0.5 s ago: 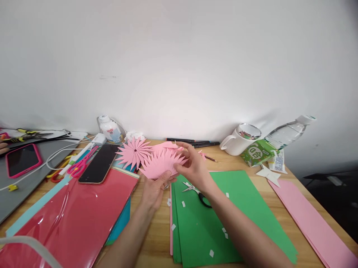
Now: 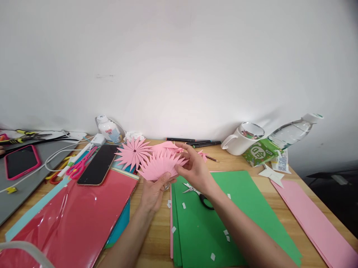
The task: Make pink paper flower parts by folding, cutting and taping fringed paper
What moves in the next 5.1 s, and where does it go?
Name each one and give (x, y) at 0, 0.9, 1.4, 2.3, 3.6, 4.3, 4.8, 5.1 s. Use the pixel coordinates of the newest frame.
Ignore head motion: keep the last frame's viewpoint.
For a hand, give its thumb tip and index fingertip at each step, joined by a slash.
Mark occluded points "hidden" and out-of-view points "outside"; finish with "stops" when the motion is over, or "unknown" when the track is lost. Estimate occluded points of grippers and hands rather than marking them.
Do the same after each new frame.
pink fringed paper fan: (162, 165) (151, 163) (154, 165) (154, 165) hidden (154, 165) stops
small white tape piece: hidden (172, 175) (171, 173) (170, 174) (169, 162) (166, 167) stops
left hand: (171, 173)/(162, 159) (163, 168)/(158, 165) (166, 169)/(160, 165) (168, 170)/(160, 169) unknown
right hand: (176, 168)/(173, 146) (171, 175)/(170, 178) (173, 174)/(172, 175) (176, 180)/(170, 177) (169, 164)/(170, 169) (165, 167)/(168, 171) (165, 167)/(173, 169) (165, 167)/(173, 168)

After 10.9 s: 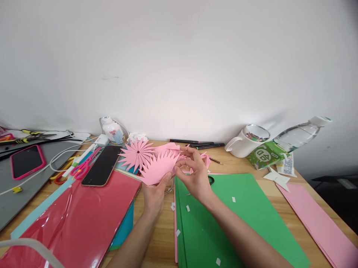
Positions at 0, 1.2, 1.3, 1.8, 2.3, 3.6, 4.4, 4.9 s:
left hand: (170, 172)/(161, 160) (171, 173)/(161, 162) (171, 173)/(163, 164) (173, 172)/(162, 159) (174, 172)/(164, 157) (174, 174)/(168, 158) (175, 175)/(167, 156) (175, 174)/(171, 166)

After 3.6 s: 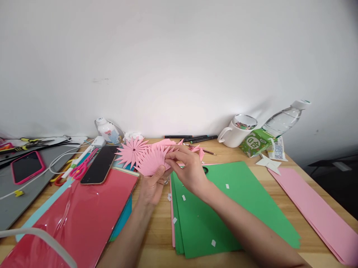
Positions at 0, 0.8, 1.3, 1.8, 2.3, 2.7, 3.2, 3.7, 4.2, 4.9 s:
left hand: (166, 165)/(160, 152) (166, 166)/(160, 150) (166, 165)/(164, 159) (164, 163)/(152, 148) (165, 163)/(157, 154) (167, 164)/(154, 148) (162, 162)/(153, 155) (162, 162)/(154, 159) stops
right hand: (168, 159)/(163, 162) (169, 158)/(164, 162) (170, 158)/(166, 162) (179, 148)/(181, 158) (160, 159)/(166, 147) (163, 159)/(168, 148) (185, 139)/(187, 147) (193, 174)/(189, 177) (190, 177)/(188, 179) (190, 171)/(191, 176)

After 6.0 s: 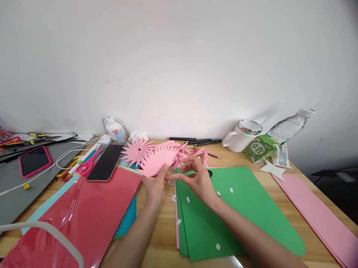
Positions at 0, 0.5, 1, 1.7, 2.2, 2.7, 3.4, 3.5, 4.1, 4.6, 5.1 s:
small white tape piece: (174, 176) (175, 171) (179, 170) (179, 160) (175, 156) (173, 159) (173, 159) (174, 159) (176, 162) (174, 163) hidden
right hand: (176, 172)/(180, 168) (183, 175)/(176, 175) (183, 172)/(179, 175) (179, 160)/(179, 166) (175, 157)/(170, 158) (173, 160)/(166, 164) (174, 161)/(174, 161) (174, 160)/(175, 162) (175, 159)/(176, 166) (174, 160)/(174, 165) (178, 162)/(176, 165)

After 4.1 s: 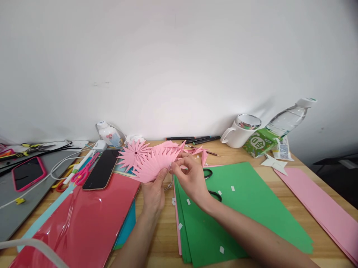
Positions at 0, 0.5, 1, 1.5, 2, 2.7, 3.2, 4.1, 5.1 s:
right hand: (171, 163)/(172, 170) (170, 163)/(171, 169) (175, 165)/(173, 169) (177, 165)/(175, 168) (174, 167)/(173, 170) (174, 166)/(171, 170) (172, 167)/(168, 171) (171, 165)/(168, 164) (172, 166)/(170, 168)

